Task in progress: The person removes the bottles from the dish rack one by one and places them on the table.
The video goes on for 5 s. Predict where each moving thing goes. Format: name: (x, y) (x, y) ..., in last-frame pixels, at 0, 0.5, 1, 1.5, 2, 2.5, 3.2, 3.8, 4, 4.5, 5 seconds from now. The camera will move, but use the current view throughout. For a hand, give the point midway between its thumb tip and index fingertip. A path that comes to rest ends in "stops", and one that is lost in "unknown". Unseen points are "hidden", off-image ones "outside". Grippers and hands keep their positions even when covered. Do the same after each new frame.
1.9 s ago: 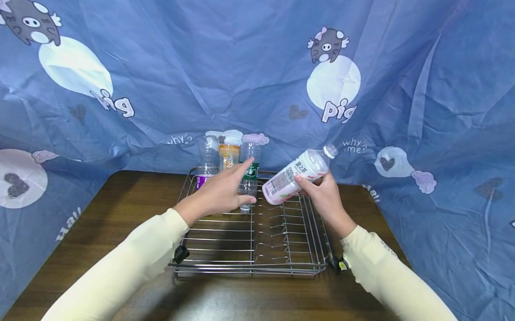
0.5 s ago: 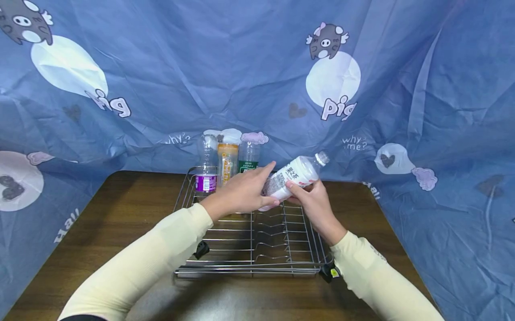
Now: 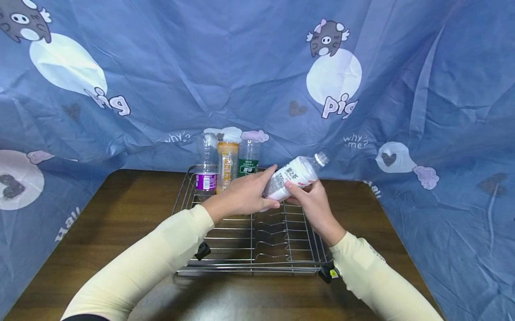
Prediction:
plastic bottle with white and pink label: (291, 178) (289, 181) (284, 184) (279, 184) (274, 181) (268, 178) (247, 169) (229, 166) (222, 165) (206, 164) (193, 161)
left hand: (275, 183) (277, 189) (272, 194) (266, 192) (263, 190) (258, 187) (240, 178) (225, 175) (220, 174) (206, 173) (194, 170)
right hand: (286, 178) (285, 181) (280, 185) (279, 186) (277, 189) (278, 192) (275, 201) (277, 204) stops

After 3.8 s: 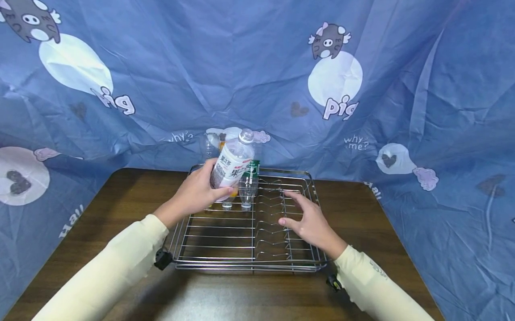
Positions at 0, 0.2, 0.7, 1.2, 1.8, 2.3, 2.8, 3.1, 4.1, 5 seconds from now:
plastic bottle with white and pink label: (232, 165) (225, 164) (206, 163) (197, 159) (187, 156) (174, 156) (166, 164) (164, 169) (168, 180) (166, 190)
left hand: (227, 174) (222, 174) (209, 172) (197, 169) (183, 169) (172, 169) (167, 176) (167, 181) (166, 193) (165, 201)
right hand: (278, 203) (279, 203) (277, 205) (280, 205) (281, 206) (281, 206) (282, 207) (283, 208) stops

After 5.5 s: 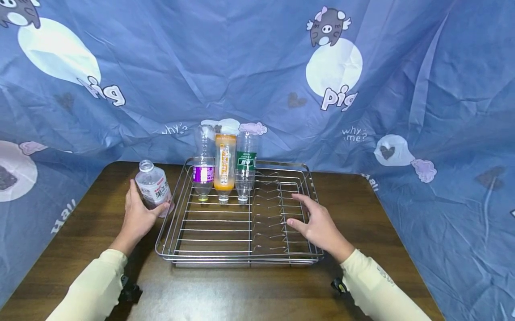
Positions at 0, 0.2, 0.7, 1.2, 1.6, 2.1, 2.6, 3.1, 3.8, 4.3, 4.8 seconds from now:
left hand: (154, 189) (142, 182) (156, 171) (177, 168) (189, 171) (202, 175) (211, 179) (224, 180) (232, 181) (229, 177) (236, 178)

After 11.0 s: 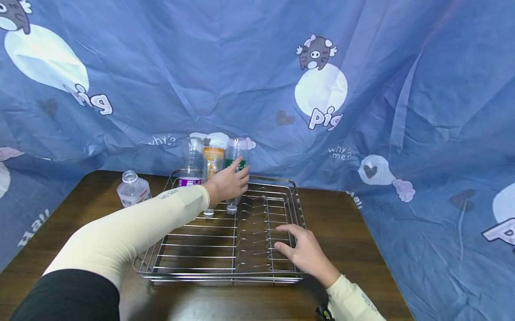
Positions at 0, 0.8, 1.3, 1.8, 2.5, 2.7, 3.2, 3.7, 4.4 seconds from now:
clear bottle with green label: (235, 173) (238, 173) (241, 170) (243, 176) (245, 186) (247, 189) (255, 194) (260, 195) (261, 192)
left hand: (237, 186) (240, 187) (242, 183) (247, 187) (249, 191) (248, 192) (253, 193) (258, 194) (260, 192)

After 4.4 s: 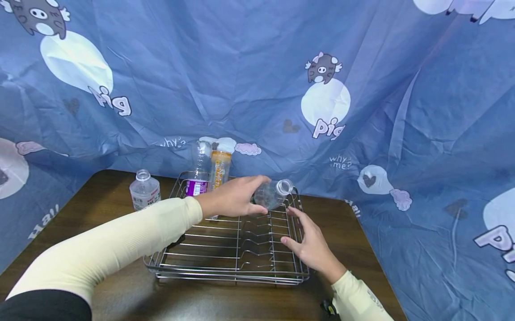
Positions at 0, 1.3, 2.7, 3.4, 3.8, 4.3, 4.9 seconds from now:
clear bottle with green label: (268, 194) (275, 205) (280, 215) (277, 215) (275, 215) (279, 215) (286, 212)
left hand: (267, 195) (274, 201) (275, 213) (272, 214) (268, 213) (262, 211) (256, 212)

